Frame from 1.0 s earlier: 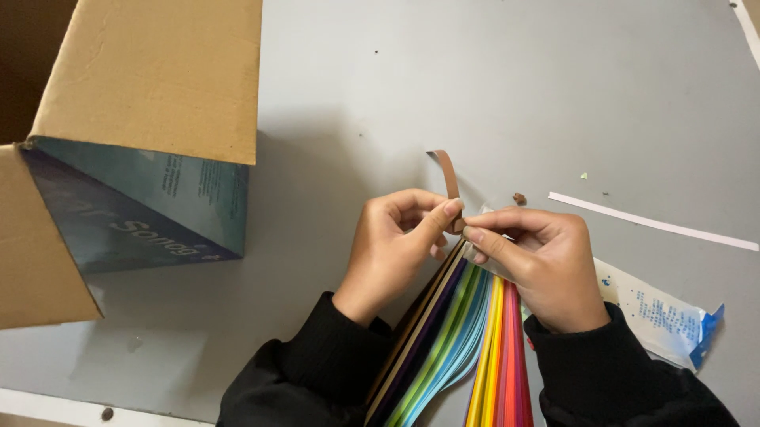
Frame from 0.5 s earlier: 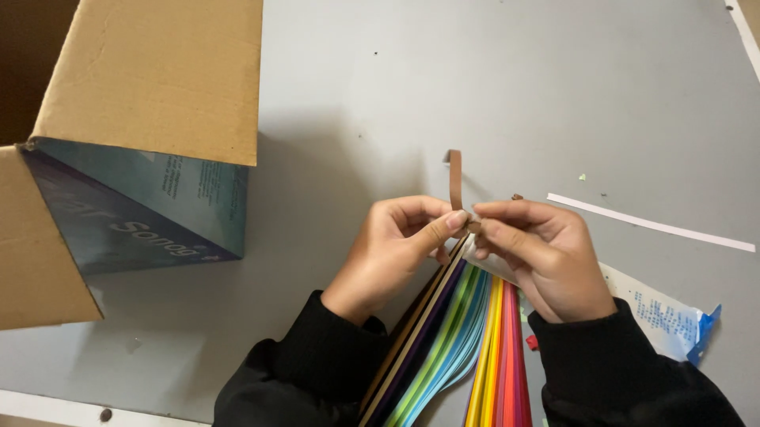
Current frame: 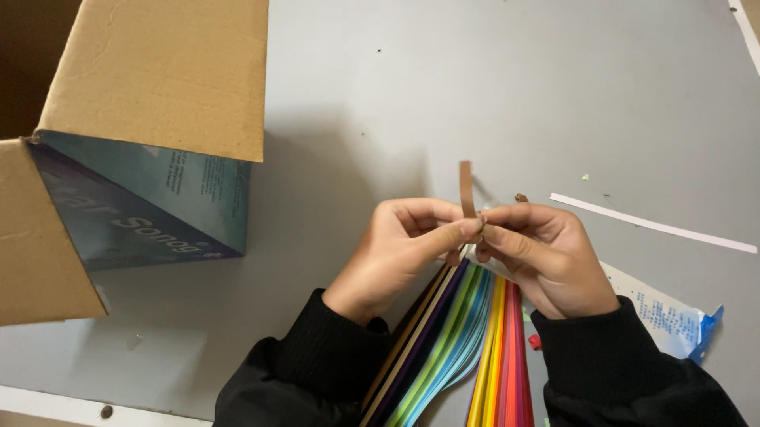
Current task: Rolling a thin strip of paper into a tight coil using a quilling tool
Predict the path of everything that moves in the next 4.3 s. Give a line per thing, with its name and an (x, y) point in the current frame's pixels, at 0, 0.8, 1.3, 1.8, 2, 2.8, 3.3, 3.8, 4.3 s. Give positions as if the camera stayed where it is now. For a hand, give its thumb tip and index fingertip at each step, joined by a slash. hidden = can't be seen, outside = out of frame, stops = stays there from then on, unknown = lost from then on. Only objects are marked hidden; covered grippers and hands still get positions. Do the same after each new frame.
brown paper strip: (468, 204) (458, 207) (468, 219) (459, 211) (457, 210) (465, 214) (465, 213) (463, 215) (458, 226)
left hand: (476, 226)/(475, 231) (468, 232)/(468, 240) (483, 247)/(474, 261) (472, 231)/(462, 246) (467, 229)/(462, 244) (480, 231)/(471, 234) (481, 239)/(478, 239) (487, 243)/(474, 239) (483, 251)/(484, 245)
right hand: (490, 233)/(480, 222) (484, 230)/(484, 227) (495, 243)/(483, 230) (486, 238)/(476, 231) (478, 233)/(473, 230) (495, 234)/(481, 222) (491, 237)/(483, 229) (487, 234)/(489, 231) (521, 209)/(463, 236)

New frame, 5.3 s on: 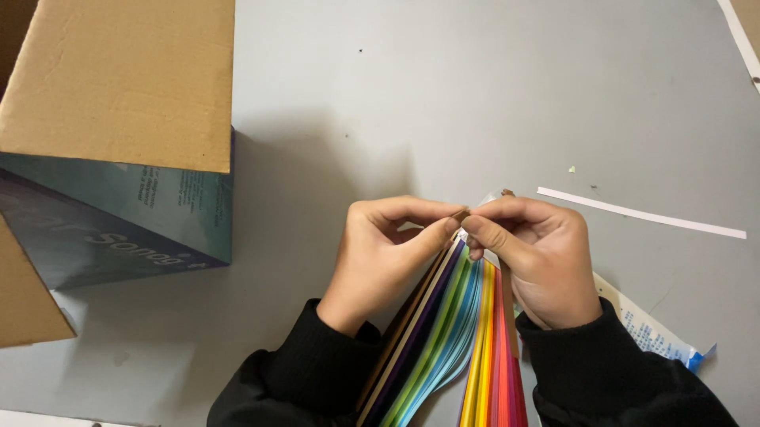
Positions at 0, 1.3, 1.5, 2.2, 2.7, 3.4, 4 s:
brown paper strip: (463, 216) (479, 239) (480, 230) (463, 220) (468, 220) (465, 215) (469, 225)
left hand: (459, 222)/(463, 216) (468, 242)/(487, 239) (469, 238)/(490, 215) (452, 210)/(459, 215) (461, 223)/(481, 213) (463, 222)/(465, 207) (463, 224)/(483, 208)
right hand: (466, 223)/(466, 222) (474, 246)/(494, 239) (474, 230)/(491, 226) (474, 220)/(482, 216) (473, 225)/(485, 208) (479, 216)/(483, 199) (474, 223)/(483, 201)

